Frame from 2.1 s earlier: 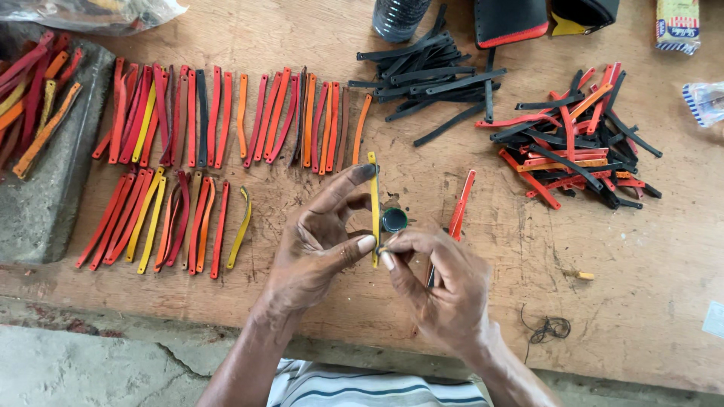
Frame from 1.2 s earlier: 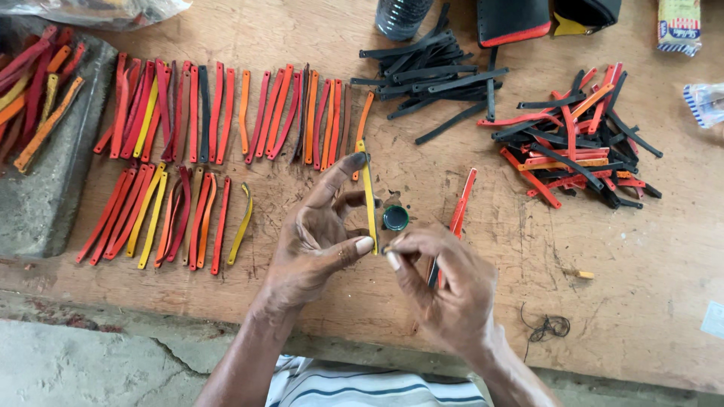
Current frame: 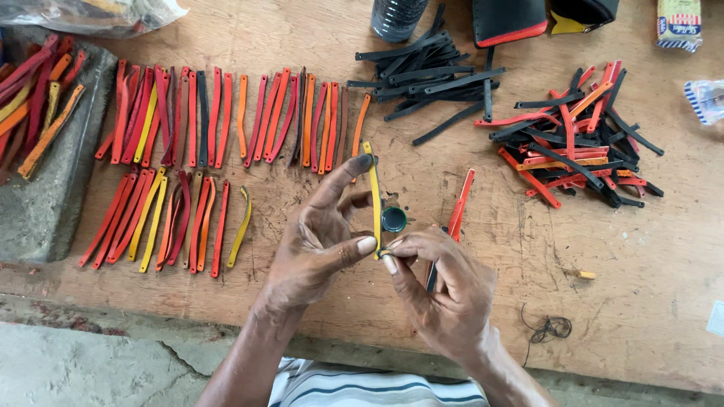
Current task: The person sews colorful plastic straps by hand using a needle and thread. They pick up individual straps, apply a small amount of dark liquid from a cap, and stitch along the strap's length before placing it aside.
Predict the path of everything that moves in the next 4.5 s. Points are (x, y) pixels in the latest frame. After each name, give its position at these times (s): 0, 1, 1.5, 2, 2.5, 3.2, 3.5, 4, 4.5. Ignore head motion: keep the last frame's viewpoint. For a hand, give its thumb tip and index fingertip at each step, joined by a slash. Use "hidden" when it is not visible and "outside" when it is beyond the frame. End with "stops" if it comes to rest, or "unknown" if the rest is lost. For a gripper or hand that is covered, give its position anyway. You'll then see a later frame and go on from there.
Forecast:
yellow strap: (374, 199) (362, 201) (321, 223) (262, 237) hidden hidden hidden (369, 258) (375, 273)
small dye-stained applicator: (384, 253) (381, 257) (398, 216) (394, 217) (399, 218) (403, 226) (400, 229) stops
left hand: (374, 248)/(364, 161) (373, 245)/(340, 165) (318, 252)/(293, 209) (317, 253)/(339, 245) (350, 240)/(354, 224) (381, 238)/(384, 225) (382, 238)/(387, 225) stops
right hand: (387, 264)/(400, 249) (389, 266)/(400, 254) (410, 225)/(400, 214) (409, 226)/(397, 211) (408, 228)/(407, 213) (407, 233)/(412, 217) (406, 236)/(412, 222) stops

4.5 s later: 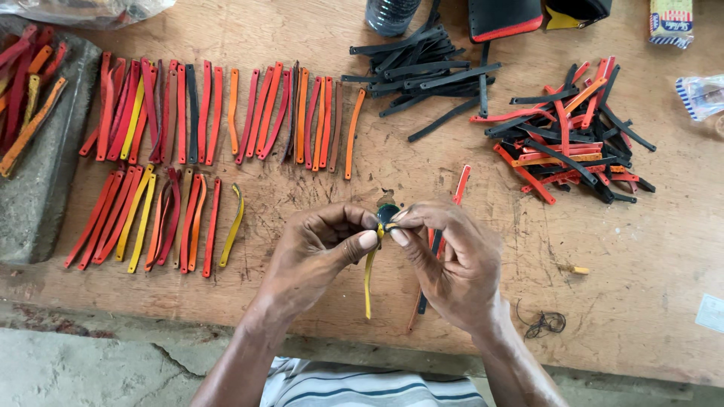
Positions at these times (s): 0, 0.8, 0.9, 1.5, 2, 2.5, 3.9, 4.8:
yellow strap: (368, 271) (378, 281) (378, 281) (372, 271) (373, 274) (355, 257) (363, 254) (363, 246)
small dye-stained applicator: (388, 226) (386, 214) (390, 211) (387, 234) (388, 216) (391, 213) (381, 212) (372, 242)
left hand: (373, 242)/(376, 226) (371, 232)/(378, 223) (368, 232)/(377, 223) (368, 227)/(375, 216) (370, 230)/(377, 221) (340, 227)/(335, 213) (356, 233)/(359, 207) (353, 233)/(356, 197)
right hand: (397, 234)/(406, 221) (393, 224)/(406, 215) (397, 216)/(412, 209) (389, 243)/(403, 233) (395, 227)/(407, 216) (398, 221)/(398, 204) (388, 223)/(397, 204) (375, 253)/(387, 238)

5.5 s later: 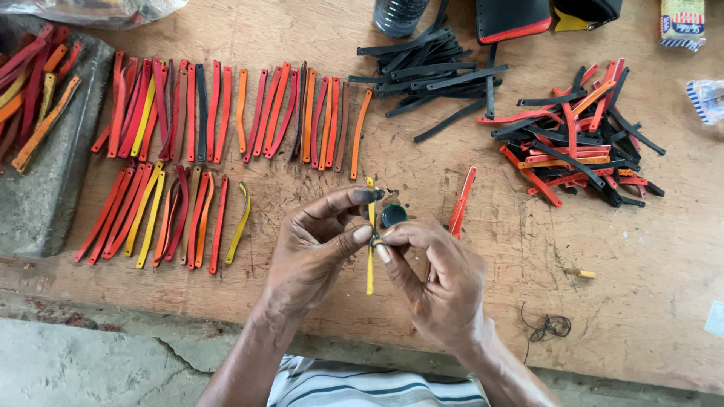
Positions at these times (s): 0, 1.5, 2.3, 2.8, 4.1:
yellow strap: (371, 235) (361, 227) (370, 224) (365, 207) (366, 201)
small dye-stained applicator: (377, 241) (397, 215) (381, 220) (375, 236) (384, 235)
left hand: (363, 234)/(366, 197) (354, 243)/(348, 207) (364, 246)/(360, 198) (365, 243)/(359, 181) (367, 251)/(357, 172)
right hand: (383, 253)/(395, 239) (405, 225)/(405, 204) (390, 230)/(395, 212) (383, 243)/(391, 228) (392, 245)/(399, 229)

